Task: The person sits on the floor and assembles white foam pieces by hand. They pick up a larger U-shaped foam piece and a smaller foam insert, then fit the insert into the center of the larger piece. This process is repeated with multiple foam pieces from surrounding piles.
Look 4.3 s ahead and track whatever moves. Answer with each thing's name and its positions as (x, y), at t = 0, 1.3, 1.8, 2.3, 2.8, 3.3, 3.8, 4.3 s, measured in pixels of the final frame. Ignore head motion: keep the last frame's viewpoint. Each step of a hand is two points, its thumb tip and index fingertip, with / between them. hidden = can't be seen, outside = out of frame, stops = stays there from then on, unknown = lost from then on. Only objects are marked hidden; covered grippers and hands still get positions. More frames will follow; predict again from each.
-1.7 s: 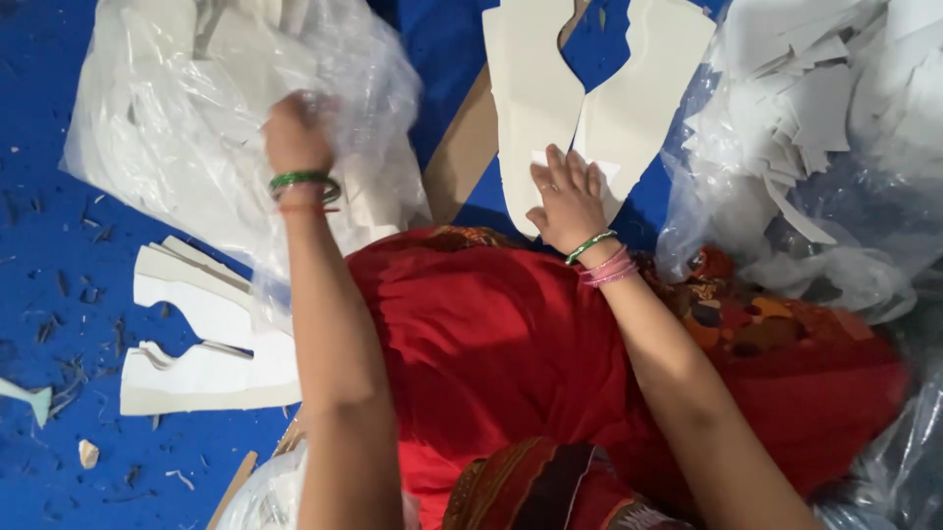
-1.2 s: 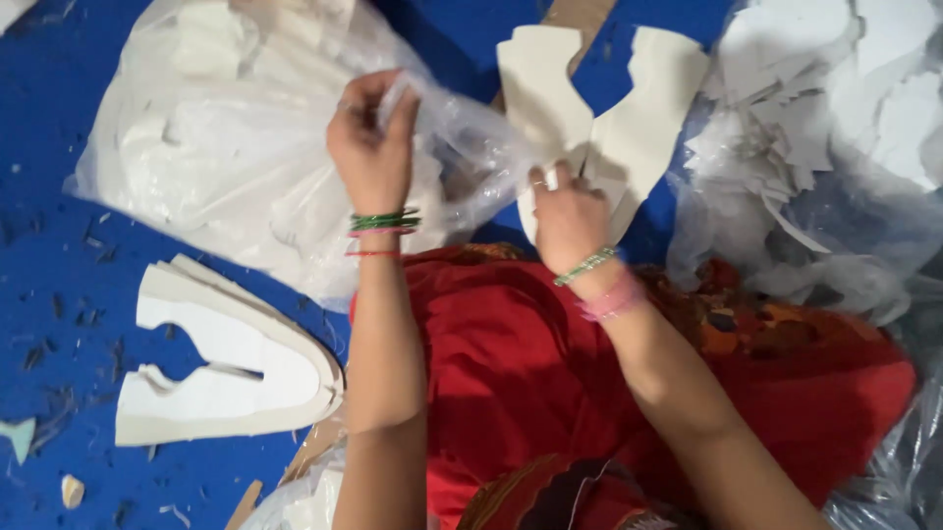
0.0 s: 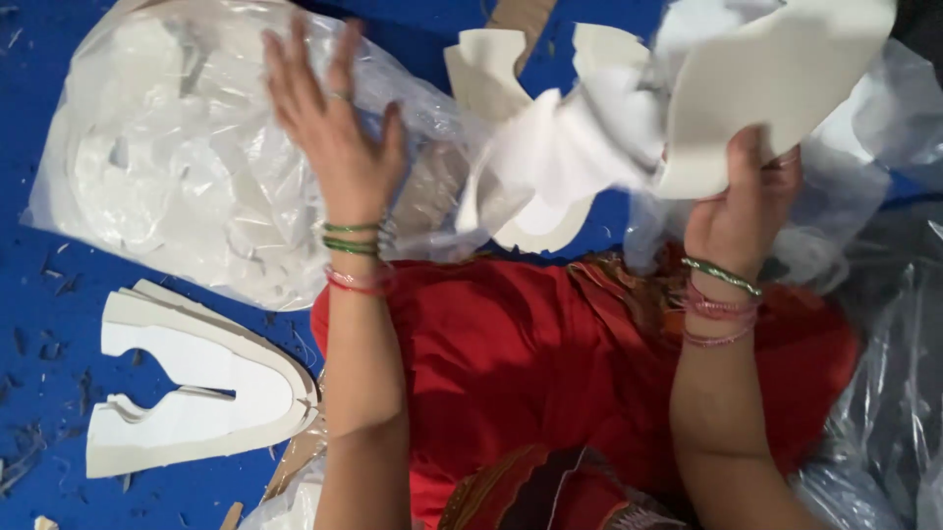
large cream U-shaped foam piece: (722, 103) (733, 118) (561, 148) (557, 140) (547, 144) stops
small white foam insert: hidden hidden hidden hidden hidden (732, 167) (736, 175) (565, 167)
left hand: (387, 106)/(338, 34) (627, 172)/(630, 126) (507, 116)/(468, 61) (542, 128)/(496, 85) (567, 148)/(519, 108) (573, 159)/(523, 111) (604, 160)/(619, 109) (554, 177)/(543, 148)
right hand: (747, 139)/(743, 130) (720, 169)/(791, 98) (598, 163)/(632, 104) (579, 172)/(591, 134) (547, 211)/(580, 138) (710, 178)/(724, 168) (765, 161)/(773, 141) (590, 184)/(588, 163)

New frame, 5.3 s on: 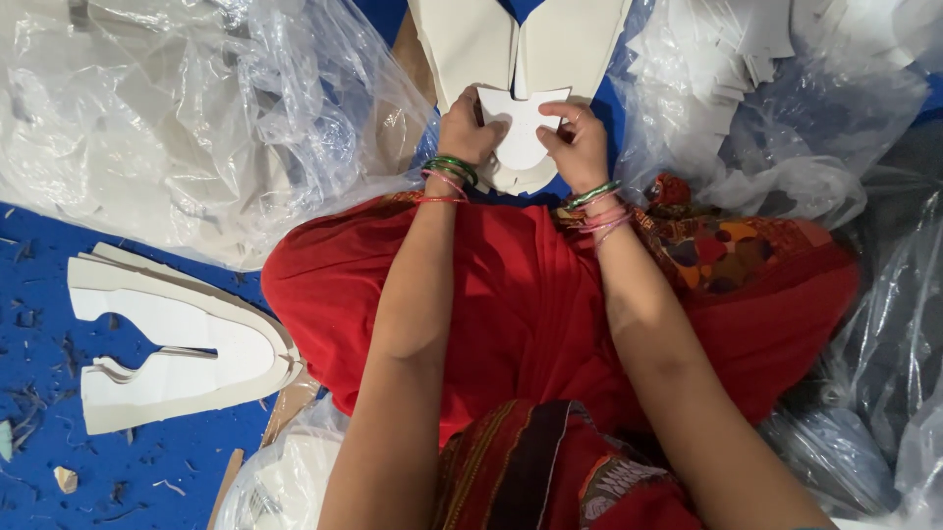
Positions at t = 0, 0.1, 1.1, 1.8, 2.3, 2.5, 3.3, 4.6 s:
left hand: (504, 121)/(489, 95) (503, 123)/(489, 98) (504, 131)/(485, 95) (504, 130)/(484, 90) (504, 131)/(483, 93) (505, 129)/(482, 92) (500, 132)/(487, 95) (498, 133)/(484, 114)
right hand: (538, 133)/(541, 112) (538, 135)/(541, 114) (538, 140)/(538, 121) (538, 139)/(538, 115) (538, 140)/(538, 117) (536, 139)/(535, 115) (528, 152)/(536, 120) (516, 181)/(529, 112)

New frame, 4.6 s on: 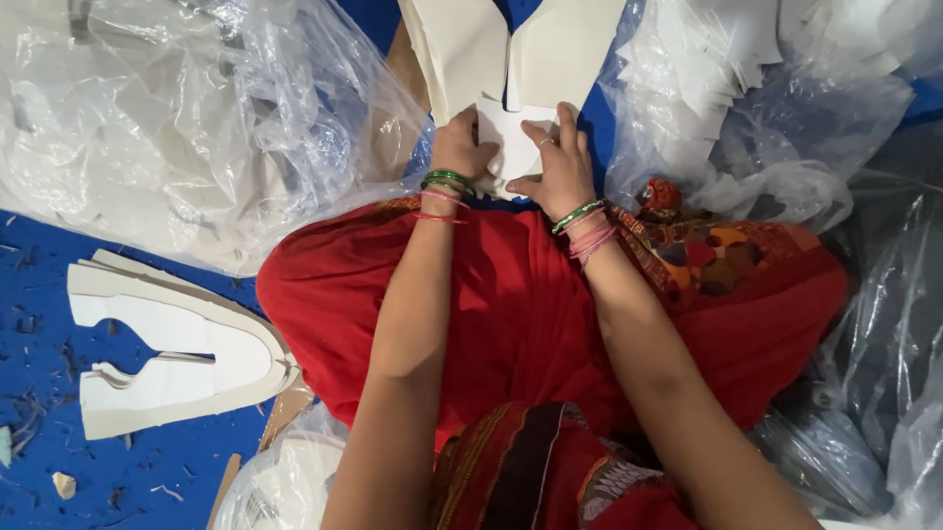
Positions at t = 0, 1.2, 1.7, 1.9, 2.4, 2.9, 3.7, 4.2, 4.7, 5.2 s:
clear plastic bag of large foam pieces: (184, 125) (184, 125) (184, 125) (184, 125) (184, 125) (184, 125) (178, 144) (178, 135) (161, 137) (172, 105)
large cream U-shaped foam piece: hidden hidden hidden hidden hidden hidden (179, 158) (195, 151) hidden (113, 303)
large cream U-shaped foam piece: hidden hidden hidden hidden hidden hidden hidden hidden (320, 224) (339, 110)
left hand: (494, 143)/(480, 124) (482, 114)/(471, 104) (484, 129)/(482, 102) (503, 148)/(495, 120) (510, 164)/(494, 109) (520, 170)/(499, 107) (245, 128)/(230, 117) (307, 133)/(308, 129) (300, 175)/(274, 112) (277, 141)/(217, 131)
right hand: (511, 190)/(525, 124) (511, 172)/(527, 126) (514, 173)/(518, 126) (521, 184)/(520, 133) (547, 170)/(547, 167) (532, 179)/(560, 145) (471, 191)/(470, 171) (423, 212)/(412, 192) (415, 223)/(403, 174) (433, 180)/(398, 120)

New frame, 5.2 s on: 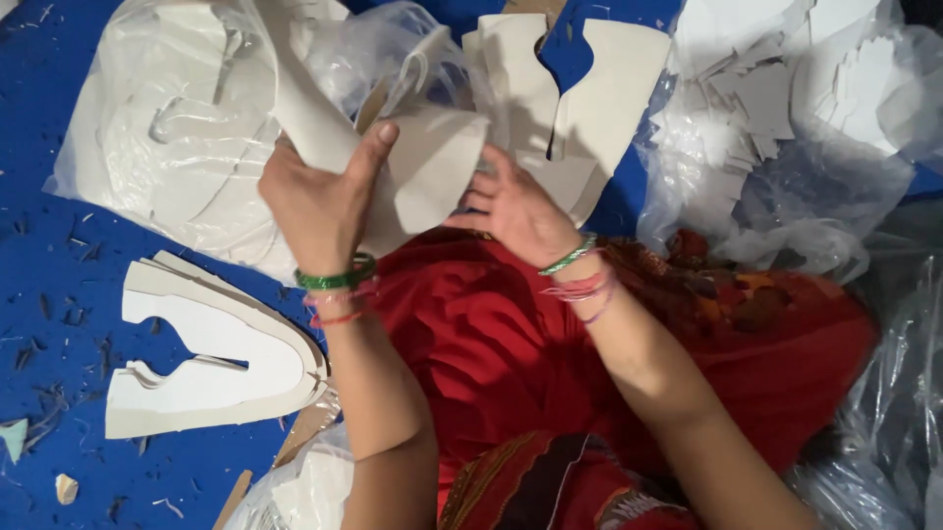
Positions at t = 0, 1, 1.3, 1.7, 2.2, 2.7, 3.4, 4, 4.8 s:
large cream U-shaped foam piece: (376, 155) (559, 130) (562, 129) (548, 125) stops
small white foam insert: hidden hidden hidden hidden hidden (763, 104) (670, 128) (550, 187) (541, 191)
left hand: (384, 136)/(334, 128) (529, 146)/(493, 101) (535, 152)/(510, 96) (563, 169)/(530, 124) (561, 168)/(528, 121) (552, 138)/(554, 122) (642, 106)/(671, 64) (532, 184)/(529, 173) (524, 189)/(508, 154)
right hand: (495, 186)/(466, 140) (599, 165)/(641, 118) (601, 161)/(616, 137) (681, 122)/(681, 105) (756, 122)/(758, 115) (739, 121)/(764, 119) (697, 110)/(696, 110) (561, 192)/(569, 176) (555, 194)/(562, 191)

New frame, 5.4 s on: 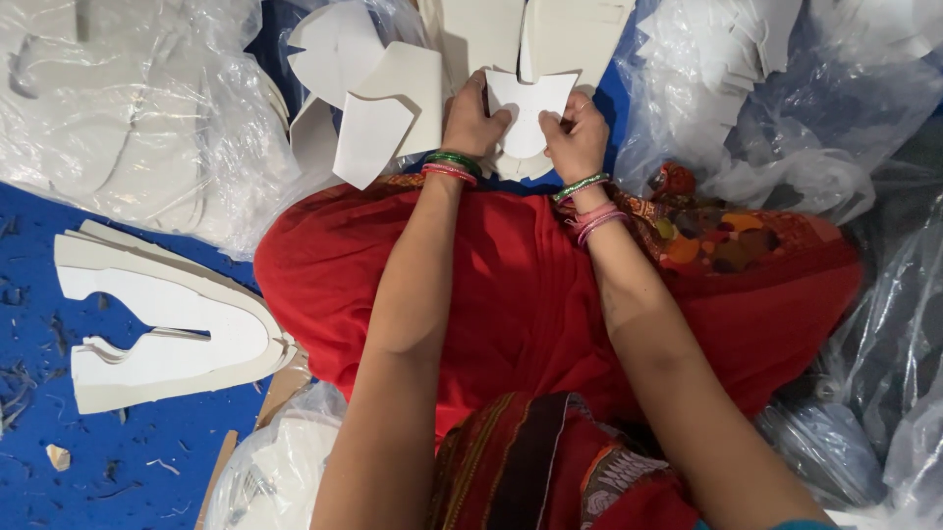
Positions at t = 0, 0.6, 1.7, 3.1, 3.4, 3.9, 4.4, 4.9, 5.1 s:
large cream U-shaped foam piece: (371, 96) (371, 96) (371, 96) (585, 44) outside outside outside stops
left hand: (508, 110)/(489, 68) (515, 116)/(493, 75) (511, 115)/(494, 59) (529, 27)/(537, 19) outside (520, 56)/outside (567, 102)/(560, 33) (565, 103)/(558, 31) (578, 87)/(579, 12)
right hand: (543, 110)/(551, 105) (544, 117)/(575, 81) (534, 130)/(527, 105) (655, 40)/(640, 10) (634, 19)/outside (565, 77)/(594, 29) outside outside outside

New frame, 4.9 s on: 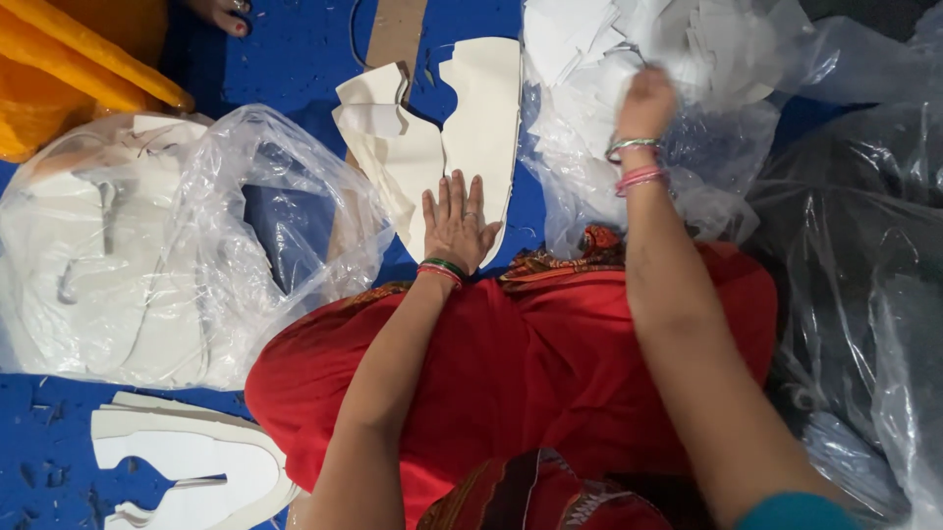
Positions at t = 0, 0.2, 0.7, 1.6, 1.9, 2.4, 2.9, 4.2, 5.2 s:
small white foam insert: (648, 59) (694, 77) (466, 154) (472, 230) (474, 223) (415, 170) (467, 220) (472, 228) (475, 234)
left hand: (498, 224)/(475, 175) (502, 211)/(483, 162) (460, 143)/(446, 130) (452, 223)/(437, 219) (448, 213)/(429, 202) (392, 190)/(397, 188) (449, 224)/(434, 214) (457, 228)/(429, 206) (458, 233)/(438, 225)
right hand: (657, 81)/(652, 88) (723, 86)/(718, 84) (539, 141)/(532, 129) (493, 226)/(494, 212) (492, 219)/(493, 207) (471, 246)/(465, 210) (489, 212)/(494, 175) (490, 220)/(484, 217) (489, 228)/(486, 225)

